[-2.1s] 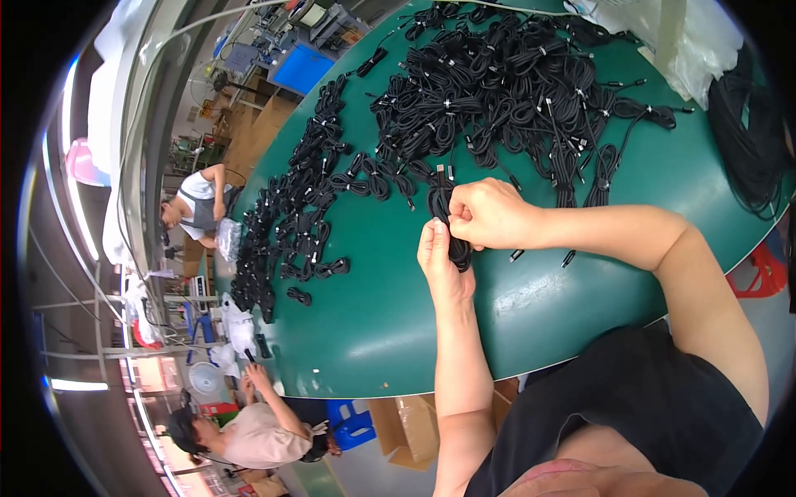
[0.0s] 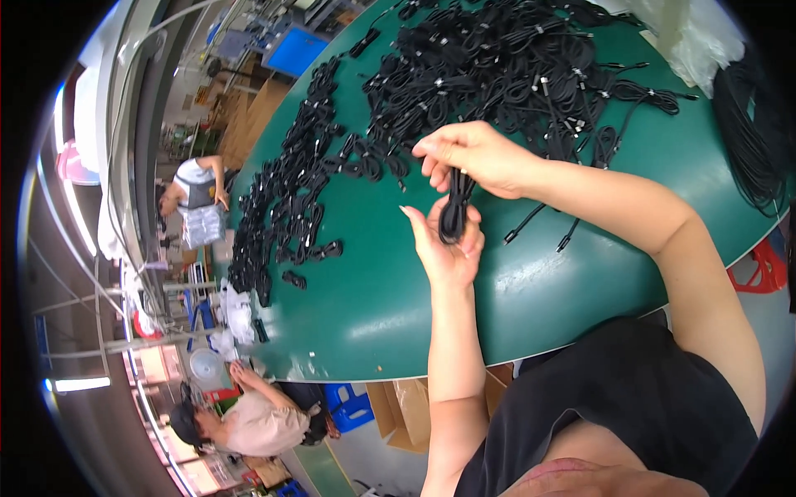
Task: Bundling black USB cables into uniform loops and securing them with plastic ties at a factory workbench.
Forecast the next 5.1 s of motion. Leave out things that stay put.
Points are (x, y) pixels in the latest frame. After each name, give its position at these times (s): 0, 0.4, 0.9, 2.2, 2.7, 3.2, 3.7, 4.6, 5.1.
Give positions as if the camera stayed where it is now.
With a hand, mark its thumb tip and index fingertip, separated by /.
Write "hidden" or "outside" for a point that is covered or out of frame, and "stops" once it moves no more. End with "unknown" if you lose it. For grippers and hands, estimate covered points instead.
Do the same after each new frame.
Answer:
coiled black USB cable: (456, 205) (468, 216) (489, 198) hidden hidden hidden hidden hidden hidden
coiled black USB cable: hidden hidden hidden (436, 203) (464, 223) (458, 217) (460, 211) (404, 216) (412, 208)
left hand: (403, 209)/(462, 200) (434, 200)/(472, 207) (506, 205)/(496, 206) (456, 214)/(444, 195) (454, 214)/(463, 203) (442, 212)/(450, 198) (449, 207)/(460, 198) (390, 219)/(403, 193) (408, 215)/(413, 194)
right hand: (426, 148)/(418, 160) (434, 153)/(428, 176) (445, 115)/(449, 153) (435, 227)/(418, 190) (443, 201)/(446, 188) (442, 192)/(451, 186) (442, 181)/(451, 179) (457, 215)/(466, 203) (462, 223)/(472, 217)

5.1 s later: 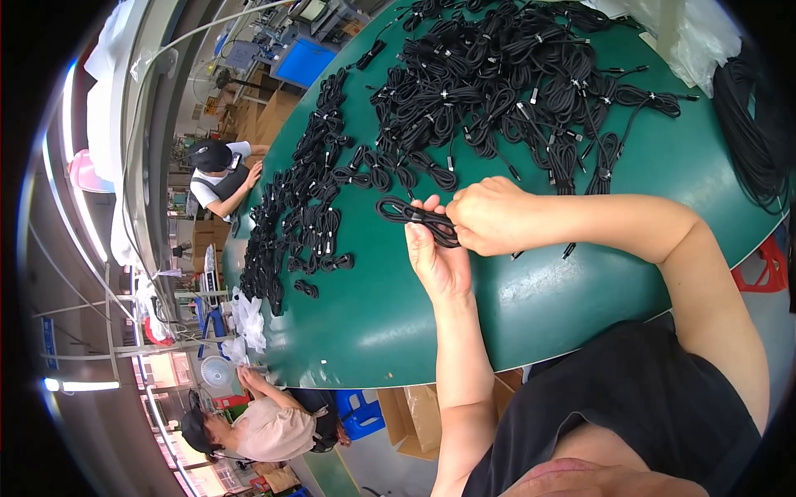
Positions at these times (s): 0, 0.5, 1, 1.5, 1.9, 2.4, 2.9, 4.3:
coiled black USB cable: (419, 219) (427, 211) (462, 217) (473, 198) (407, 207) (334, 270) stops
coiled black USB cable: hidden hidden hidden hidden hidden (478, 139) (444, 218) (450, 213)
left hand: (416, 224)/(420, 204) (429, 221)/(434, 198) (433, 219)/(463, 198) (463, 214)/(471, 192) (395, 226)/(418, 211) (430, 219)/(438, 206) (437, 222)/(443, 198) (395, 234)/(438, 211)
right hand: (469, 232)/(479, 226) (458, 222)/(466, 217) (436, 196)/(442, 182) (441, 152)/(461, 164) (446, 147)/(462, 143) (485, 141)/(477, 131) (439, 189)/(439, 175) (469, 185)/(457, 181)

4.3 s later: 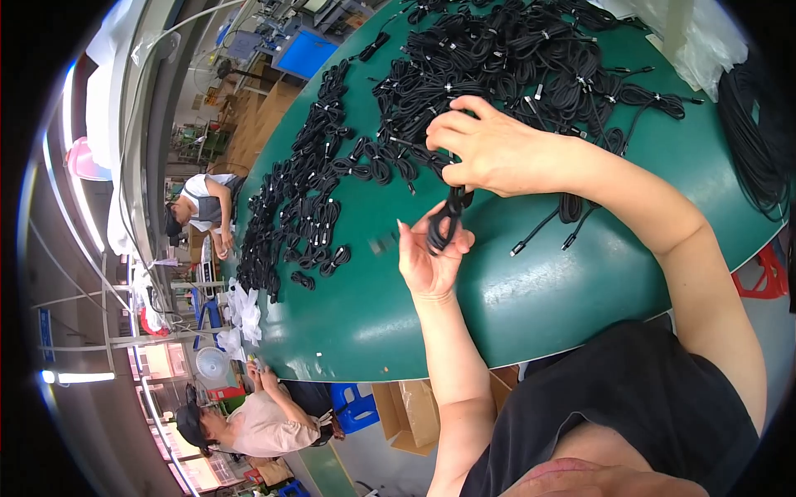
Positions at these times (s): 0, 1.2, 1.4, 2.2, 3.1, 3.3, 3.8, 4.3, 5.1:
coiled black USB cable: (454, 205) (423, 210) (433, 209) (485, 209) (420, 213) (428, 217) (432, 213) (427, 204) hidden
coiled black USB cable: (430, 162) (430, 162) (430, 162) (430, 162) (430, 162) (430, 162) (430, 162) (430, 162) (456, 162)
left hand: (397, 224)/(441, 202) (414, 216)/(431, 197) (430, 216)/(444, 200) (471, 210)/(489, 200) (422, 216)/(420, 194) (439, 218)/(437, 196) (446, 217)/(447, 196) (409, 220)/(386, 199) (412, 214)/(405, 200)
right hand: (474, 177)/(462, 173) (466, 208)/(473, 195) (459, 216)/(465, 203) (441, 172)/(466, 169) (461, 200)/(469, 189) (461, 209)/(465, 203) (460, 212)/(461, 203) (447, 192)/(453, 193) (471, 205)/(462, 184)

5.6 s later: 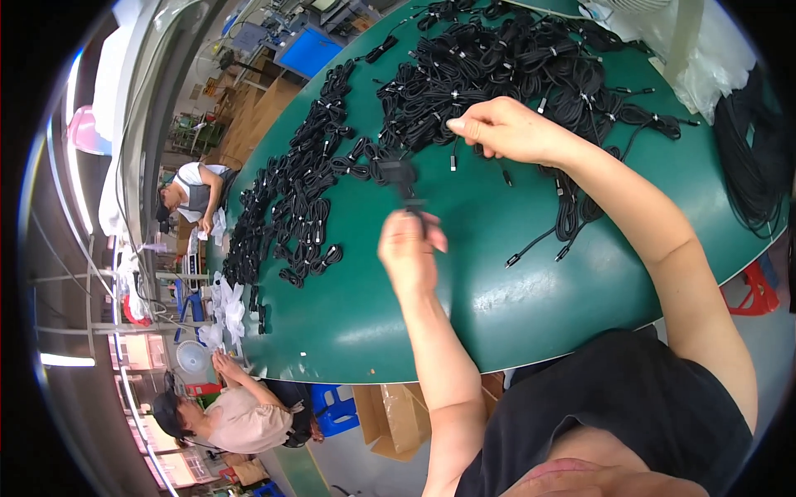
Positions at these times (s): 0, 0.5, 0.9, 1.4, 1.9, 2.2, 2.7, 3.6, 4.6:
coiled black USB cable: hidden (412, 156) (441, 246) (469, 262) (469, 257) (473, 257) (513, 261) (499, 254) (514, 270)
left hand: (409, 221)/(416, 205) (408, 240)/(413, 229) (443, 253)/(451, 244) (464, 275)/(473, 254) (464, 266)/(479, 248) (461, 267)/(481, 248) (482, 268)/(513, 253) (499, 257)/(500, 238) (500, 261)/(526, 248)
right hand: (451, 127)/(465, 142) (425, 181)/(423, 175) (495, 253)/(494, 244) (517, 268)/(519, 262) (515, 275)/(508, 260) (511, 290)/(499, 272) (485, 232)/(503, 226) (537, 268)/(528, 249) (543, 251)/(531, 242)

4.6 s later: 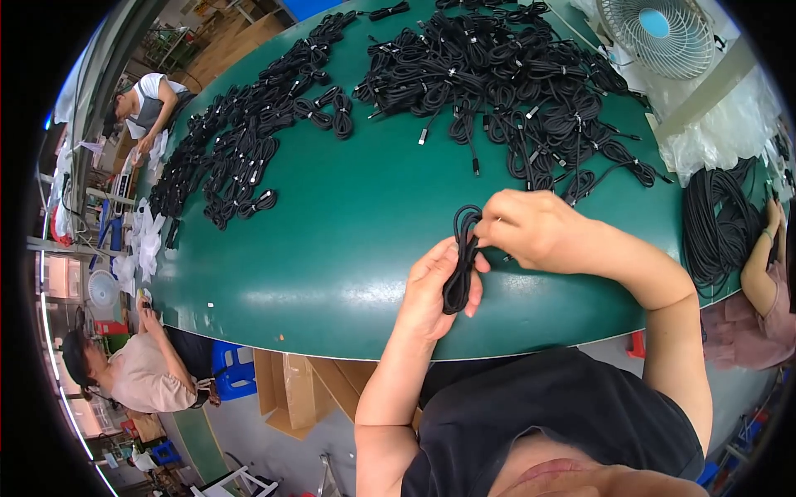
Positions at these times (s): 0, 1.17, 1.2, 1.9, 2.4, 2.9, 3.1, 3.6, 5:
coiled black USB cable: (463, 258) (476, 273) (476, 273) (468, 265) hidden hidden hidden hidden hidden
coiled black USB cable: (461, 123) (461, 123) (461, 123) (461, 123) (441, 146) (433, 224) (433, 226) (455, 232) (455, 220)
left hand: (451, 245)/(479, 239) (460, 261)/(495, 261) (458, 261)/(494, 260) (441, 248)/(480, 280) (392, 219)/(414, 217) (436, 228)/(445, 207) (427, 229)/(446, 209) (439, 234)/(459, 217) (412, 243)/(427, 222)
right hand: (498, 246)/(489, 233) (481, 236)/(458, 232) (481, 236)/(458, 232) (471, 226)/(465, 211) (459, 170)/(464, 169) (468, 249)/(472, 243) (468, 244)/(472, 240) (469, 225)/(471, 222) (480, 224)/(470, 207)

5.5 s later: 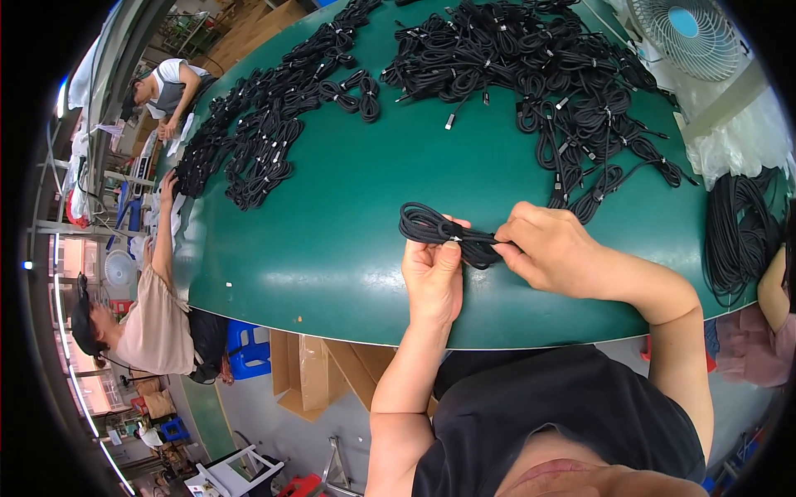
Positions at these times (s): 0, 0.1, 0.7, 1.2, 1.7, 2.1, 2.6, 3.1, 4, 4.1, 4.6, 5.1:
coiled black USB cable: (450, 235) (474, 236) (455, 226) (501, 245) (515, 224) (502, 218) (495, 209) (504, 212) (508, 234) (515, 237) (533, 248) (366, 177)
left hand: (454, 243)/(443, 219) (486, 250)/(472, 226) (453, 234)/(451, 211) (473, 237)/(503, 226) (500, 253)/(504, 229) (490, 244)/(495, 235) (487, 246)/(479, 229) (484, 248)/(495, 234) (468, 214)/(516, 230) (514, 236)/(527, 238) (539, 256)/(539, 262) (344, 191)/(386, 166)
right hand: (503, 257)/(507, 243) (498, 255)/(504, 246) (503, 250)/(507, 236) (497, 190)/(476, 171) (512, 136)/(488, 147) (519, 126)/(480, 148) (518, 190)/(490, 173) (518, 176)/(484, 159) (496, 166)/(473, 171) (486, 177)/(468, 171) (503, 156)/(478, 167) (532, 129)/(548, 125)

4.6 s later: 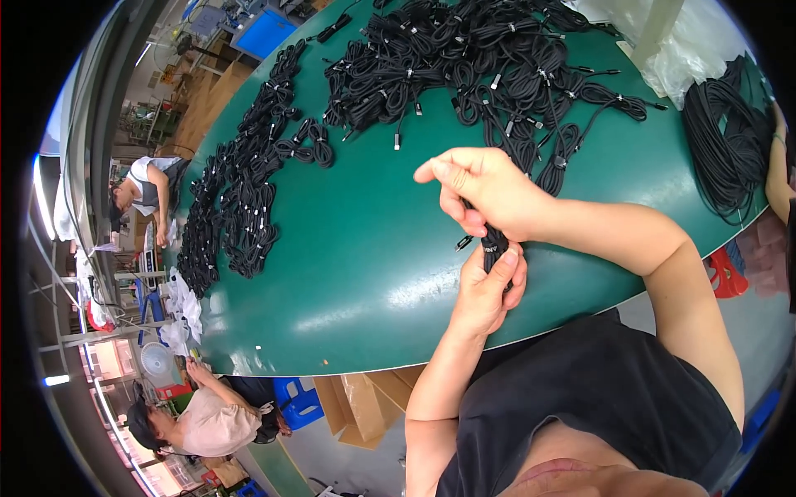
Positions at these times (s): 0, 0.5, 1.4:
coiled black USB cable: (493, 246) (324, 232) hidden
coiled black USB cable: (466, 104) (465, 102) (401, 187)
left hand: (510, 247)/(515, 252) (311, 249)/(340, 214) (381, 187)/(391, 167)
right hand: (438, 167)/(422, 184) (473, 120)/(487, 110) (461, 207)/(469, 197)

